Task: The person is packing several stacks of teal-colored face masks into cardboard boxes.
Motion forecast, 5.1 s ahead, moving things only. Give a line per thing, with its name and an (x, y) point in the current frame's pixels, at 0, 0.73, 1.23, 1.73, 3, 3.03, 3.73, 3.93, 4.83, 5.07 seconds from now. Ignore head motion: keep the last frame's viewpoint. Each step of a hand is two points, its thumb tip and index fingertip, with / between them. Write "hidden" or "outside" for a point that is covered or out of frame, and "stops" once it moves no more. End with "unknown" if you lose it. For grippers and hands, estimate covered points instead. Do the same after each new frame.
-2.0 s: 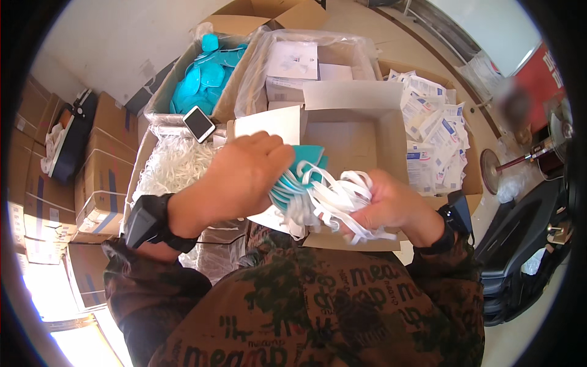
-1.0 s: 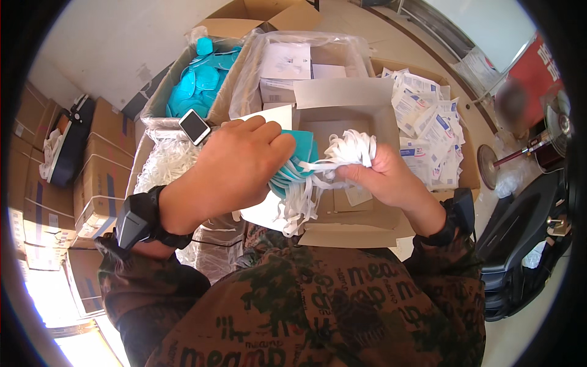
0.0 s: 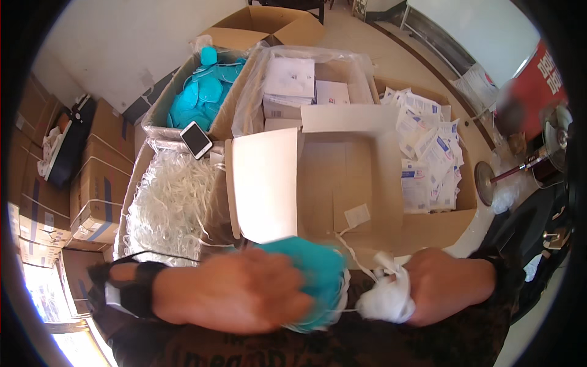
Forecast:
stack of teal face masks: (310, 280) (295, 157) (291, 162) (294, 162) (249, 211) (258, 206) (291, 136) (286, 152) (249, 248) (253, 172)
bunch of white elastic straps: (387, 294) (320, 187) (336, 189) (340, 232) (401, 214) (389, 205) (325, 197) (353, 192) (424, 255) (394, 174)
left hand: (270, 304)/(279, 302) (255, 171)/(273, 160) (258, 172)/(273, 162) (261, 172)/(275, 159) (221, 241)/(225, 226) (226, 230)/(233, 215) (259, 152)/(272, 143) (259, 173)/(267, 158) (239, 286)/(244, 277) (225, 207)/(233, 193)
right hand: (396, 305)/(387, 296) (312, 194)/(301, 176) (330, 200)/(323, 190) (340, 253)/(318, 234) (395, 241)/(390, 223) (387, 225)/(381, 211) (323, 197)/(306, 180) (337, 218)/(329, 203) (417, 275)/(414, 262) (391, 172)/(381, 161)

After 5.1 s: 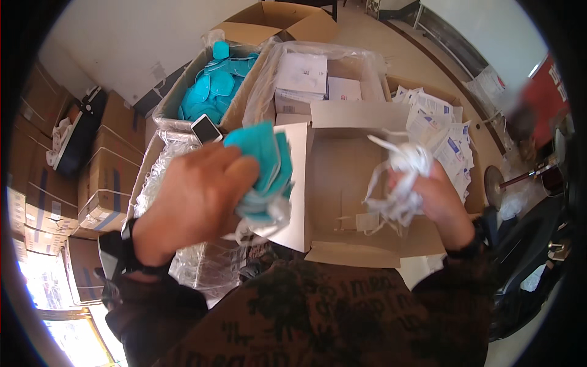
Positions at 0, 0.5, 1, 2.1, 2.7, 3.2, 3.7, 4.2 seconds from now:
stack of teal face masks: (262, 167) (312, 117) (297, 129) (321, 193) (281, 134) (328, 100) (319, 202) (238, 181)
bunch of white elastic straps: (405, 176) (335, 185) (353, 168) (371, 209) (396, 167) (337, 191) (366, 210) (447, 194)
left hand: (232, 200)/(240, 187) (271, 142)/(286, 126) (262, 145)/(276, 130) (298, 225)/(315, 204) (252, 156)/(261, 145) (293, 124)/(306, 112) (304, 226)/(307, 210) (235, 185)/(235, 161)
right hand: (402, 174)/(393, 162) (360, 173)/(307, 158) (337, 170)/(331, 161) (369, 223)/(365, 209) (396, 159)/(385, 145) (357, 187)/(319, 163) (356, 228)/(355, 214) (437, 209)/(445, 179)

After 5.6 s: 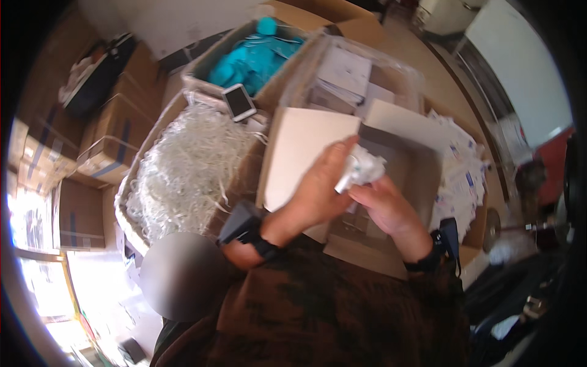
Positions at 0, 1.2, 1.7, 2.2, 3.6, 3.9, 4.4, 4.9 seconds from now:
open empty white mask box: (371, 188) (371, 188) (371, 188) (371, 188) (457, 207) (437, 174) (319, 145) (303, 153)
single white elastic strap: hidden (330, 217) (356, 209) (251, 167) hidden hidden hidden hidden
left hand: (355, 187)/(354, 138) (164, 164)/(155, 149) (319, 197)/(313, 157) (187, 149)/(194, 135) (436, 234)/(462, 215) (379, 170)/(407, 134) (294, 175)/(286, 150) (272, 161)/(272, 153)
right hand: (357, 184)/(348, 158) (343, 223)/(333, 209) (359, 202)/(354, 198) (425, 208)/(424, 195) (424, 225)/(428, 213) (428, 220)/(436, 200) (360, 183)/(377, 160) (356, 186)/(365, 167)

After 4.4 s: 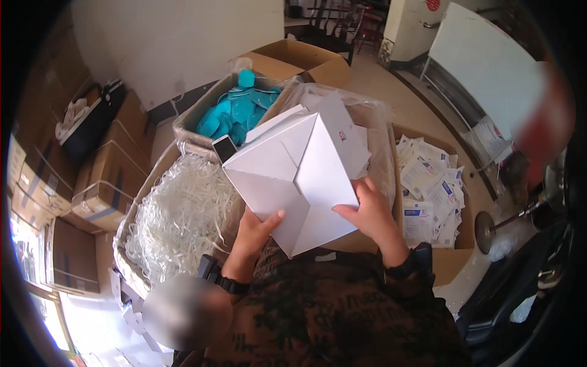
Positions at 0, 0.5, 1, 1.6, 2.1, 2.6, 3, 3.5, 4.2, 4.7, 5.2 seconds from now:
open empty white mask box: (298, 182) (285, 191) (291, 205) (264, 205) (49, 223) (99, 271) hidden hidden hidden hidden hidden
full white mask box with scuffed lid: (316, 118) (316, 118) (316, 118) (316, 118) (316, 118) (316, 118) (316, 118) (316, 118) (316, 115) (323, 109) (333, 145)
left hand: (280, 210)/(271, 190) (260, 201)/(258, 196) (223, 202)/(234, 197) (234, 213)/(239, 204) (64, 266)/(62, 253) (128, 255)/(131, 254) (222, 214)/(224, 214) (297, 203)/(295, 203) (303, 209)/(302, 210) (291, 176)/(291, 176) (318, 158)/(298, 150)
right hand: (338, 209)/(349, 187) (335, 212)/(340, 194) (339, 262)/(322, 255) (337, 255)/(328, 240) (328, 227)/(323, 214) (321, 231)/(316, 223) (335, 248)/(335, 242) (359, 180)/(361, 179) (331, 132)/(333, 139) (343, 125)/(346, 133) (356, 174)/(362, 179)

